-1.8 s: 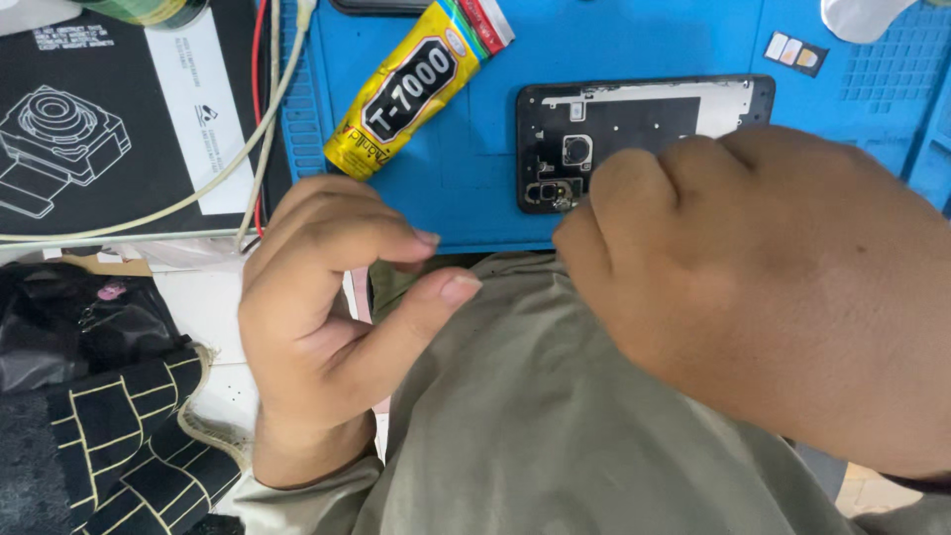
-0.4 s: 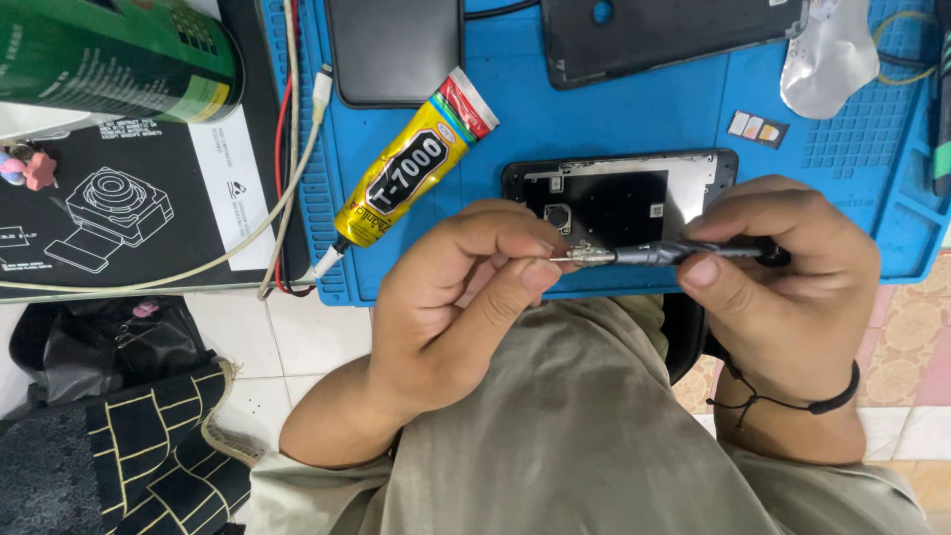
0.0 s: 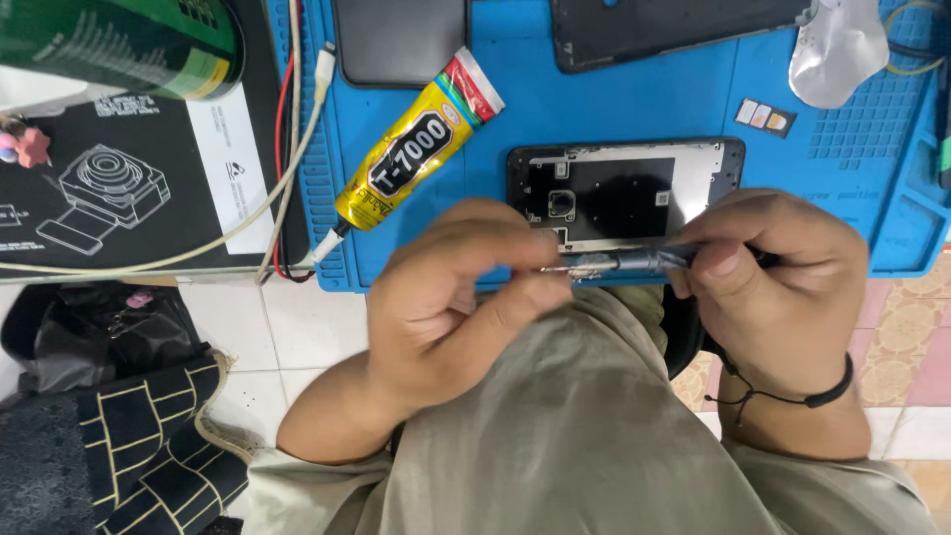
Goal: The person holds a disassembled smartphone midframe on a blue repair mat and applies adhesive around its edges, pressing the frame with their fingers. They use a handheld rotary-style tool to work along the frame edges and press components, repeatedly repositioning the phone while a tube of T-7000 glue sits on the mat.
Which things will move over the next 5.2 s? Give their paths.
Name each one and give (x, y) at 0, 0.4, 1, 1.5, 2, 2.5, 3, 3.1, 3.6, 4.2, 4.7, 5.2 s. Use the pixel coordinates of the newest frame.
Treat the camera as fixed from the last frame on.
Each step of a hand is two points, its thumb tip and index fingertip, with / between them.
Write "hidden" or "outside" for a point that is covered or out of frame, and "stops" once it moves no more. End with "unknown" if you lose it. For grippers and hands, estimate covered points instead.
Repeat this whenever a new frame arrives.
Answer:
gray precision screwdriver: (654, 260) (635, 251) (600, 237) hidden hidden hidden hidden hidden (729, 221) (721, 249) (712, 253) (684, 274)
left hand: (550, 300)/(521, 224) (536, 272)/(446, 127) (558, 247)/(482, 133) (557, 243)/(502, 138) (563, 241)/(506, 139) (558, 241)/(510, 136) (550, 243)/(513, 132) (550, 243)/(512, 131) (589, 278)/(580, 231) (597, 266)/(596, 250) (578, 262)/(591, 245) (583, 284)/(600, 267)
right hand: (700, 256)/(694, 238) (683, 271)/(687, 240) (648, 263)/(631, 239) (657, 277)/(598, 223) (630, 273)/(640, 226) (655, 289)/(602, 211) (627, 275)/(642, 246) (621, 265)/(637, 244) (725, 243)/(763, 191) (714, 273)/(765, 228) (716, 271)/(745, 247) (696, 281)/(700, 269)

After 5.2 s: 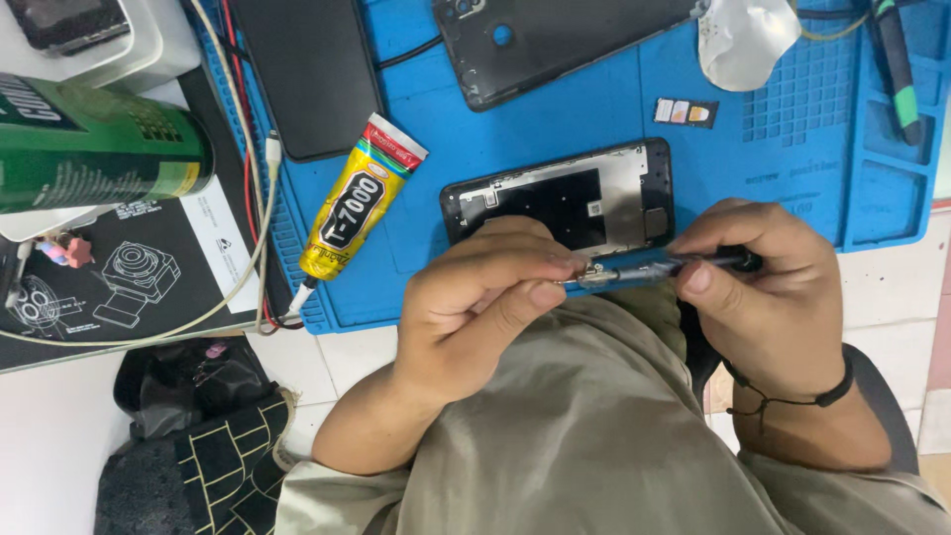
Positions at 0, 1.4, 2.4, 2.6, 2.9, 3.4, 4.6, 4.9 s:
gray precision screwdriver: (661, 269) (749, 190) (709, 201) (721, 197) (699, 203) (701, 210) (703, 202) (746, 232)
left hand: (551, 294)/(562, 276) (657, 358)/(655, 231) (660, 355)/(656, 235) (659, 356)/(652, 236) (651, 355)/(645, 240) (651, 356)/(644, 244) (666, 344)/(647, 248) (625, 277)/(606, 234)
right hand: (684, 273)/(692, 259) (771, 210)/(788, 179) (746, 235)/(742, 178) (734, 253)/(775, 197) (734, 250)/(790, 205) (720, 267)/(788, 212) (731, 237)/(743, 181) (780, 281)/(779, 229)

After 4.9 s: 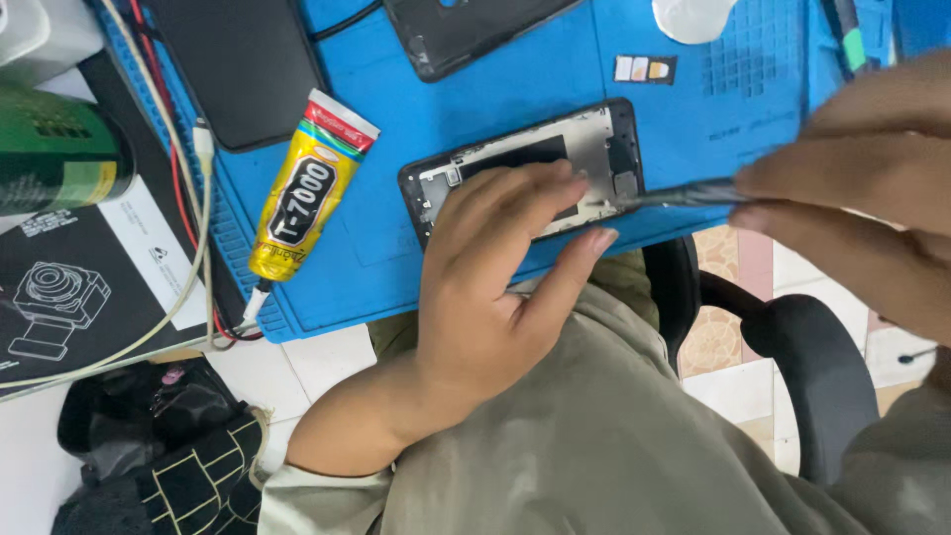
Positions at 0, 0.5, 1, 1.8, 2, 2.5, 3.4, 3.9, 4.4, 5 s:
gray precision screwdriver: (710, 192) (721, 235) (726, 221) (744, 155) (704, 147) (646, 139) (671, 126) (659, 132) (648, 138) (724, 222)
left hand: (600, 247)/(578, 204) (610, 265)/(603, 229) (586, 254)/(576, 230) (633, 276)/(602, 163) (620, 307)/(593, 180) (620, 308)/(604, 175) (623, 308)/(607, 181) (623, 315)/(602, 187) (625, 294)/(600, 186) (600, 255)/(590, 231)
right hand: (746, 237)/(742, 184) (760, 285)/(771, 227) (763, 252)/(794, 197) (777, 192)/(786, 146) (758, 172)/(757, 135) (717, 167)/(688, 139) (672, 146)/(678, 76) (694, 172)/(738, 105) (694, 166)/(708, 122) (754, 256)/(774, 210)

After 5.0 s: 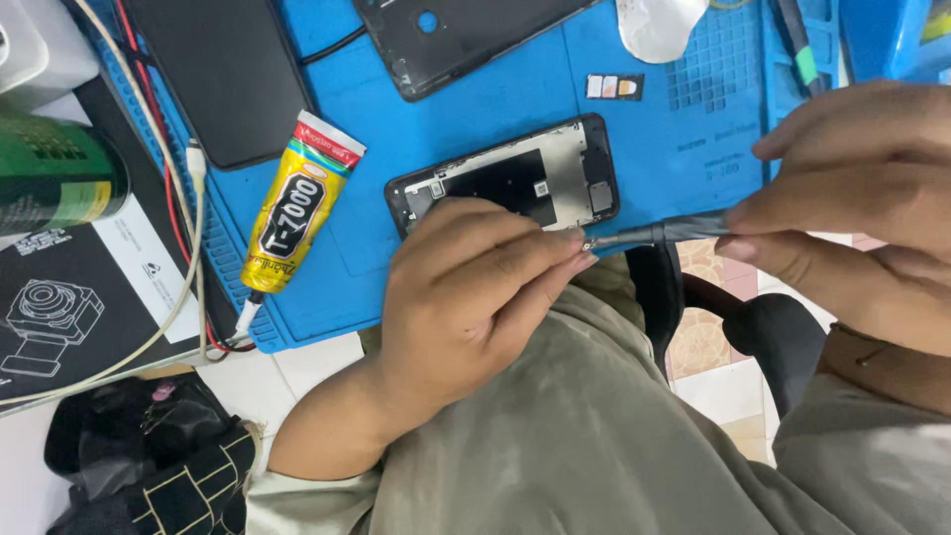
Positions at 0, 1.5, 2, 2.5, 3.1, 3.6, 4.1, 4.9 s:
gray precision screwdriver: (695, 227) (705, 238) (692, 234) (690, 235) (677, 255) (675, 259) (759, 185) (751, 133)
left hand: (580, 261)/(568, 238) (561, 272)/(549, 257) (561, 266)/(548, 255) (554, 273)/(544, 260) (556, 315)/(548, 283) (553, 290)/(543, 277) (588, 259)/(540, 174) (634, 231)/(578, 100)
right hand: (727, 259)/(743, 215) (724, 251)/(741, 206) (713, 241)/(727, 205) (709, 236)/(722, 206) (714, 248)/(715, 215) (707, 260)/(726, 220) (796, 197)/(805, 189) (773, 165)/(790, 120)

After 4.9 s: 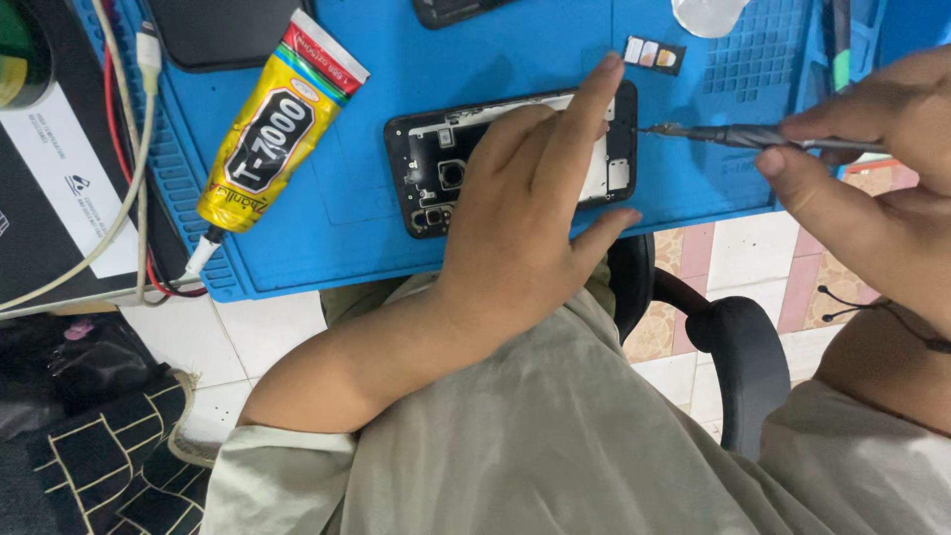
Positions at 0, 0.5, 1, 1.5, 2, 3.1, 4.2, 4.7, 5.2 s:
gray precision screwdriver: (758, 137) (747, 137) (746, 132) (740, 129) (734, 130) (714, 128) (673, 126) (678, 124) (690, 131)
left hand: (632, 220)/(611, 66) (625, 240)/(627, 117) (622, 266)/(621, 163) (629, 255)/(628, 130) (624, 255)/(627, 131) (622, 256)/(621, 137) (604, 277)/(615, 166) (606, 283)/(616, 168) (611, 280)/(615, 178)
right hand: (772, 172)/(799, 129) (766, 167)/(790, 131) (766, 166)/(785, 119) (757, 159)/(780, 120) (748, 161)/(770, 120) (733, 154)/(760, 126) (685, 145)/(718, 118) (681, 149)/(740, 128) (700, 172)/(736, 126)

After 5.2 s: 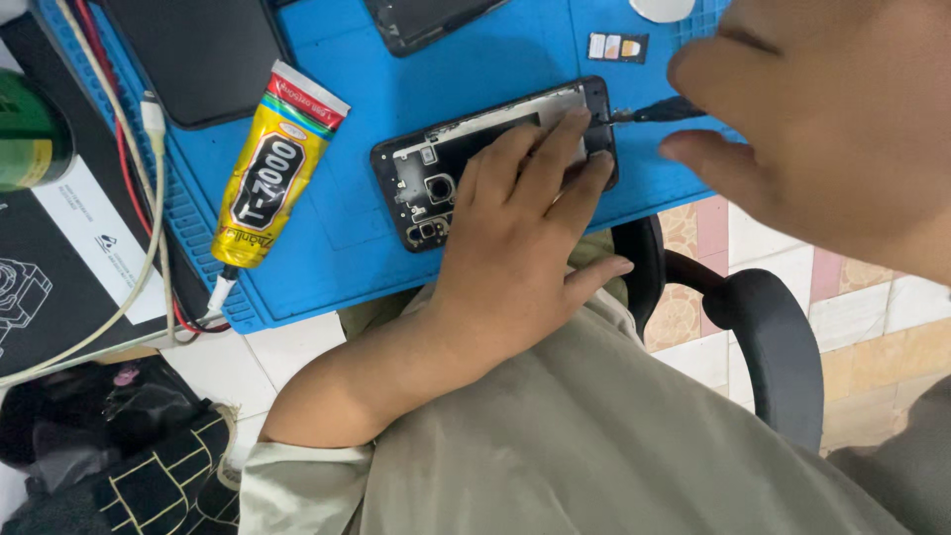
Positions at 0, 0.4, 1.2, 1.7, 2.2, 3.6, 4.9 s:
gray precision screwdriver: (673, 110) (756, 136) (716, 184) (688, 216) (680, 247) (657, 102) (729, 139)
left hand: (615, 266)/(605, 167) (596, 196)/(582, 146) (585, 247)/(555, 222) (579, 295)/(561, 263) (585, 348)/(553, 227) (613, 287)/(612, 168) (581, 207)/(572, 171)
right hand: (689, 149)/(718, 99) (762, 154)/(781, 112) (737, 184)/(749, 152) (703, 220)/(708, 188) (737, 230)/(724, 202) (680, 124)/(661, 56) (721, 154)/(739, 110)

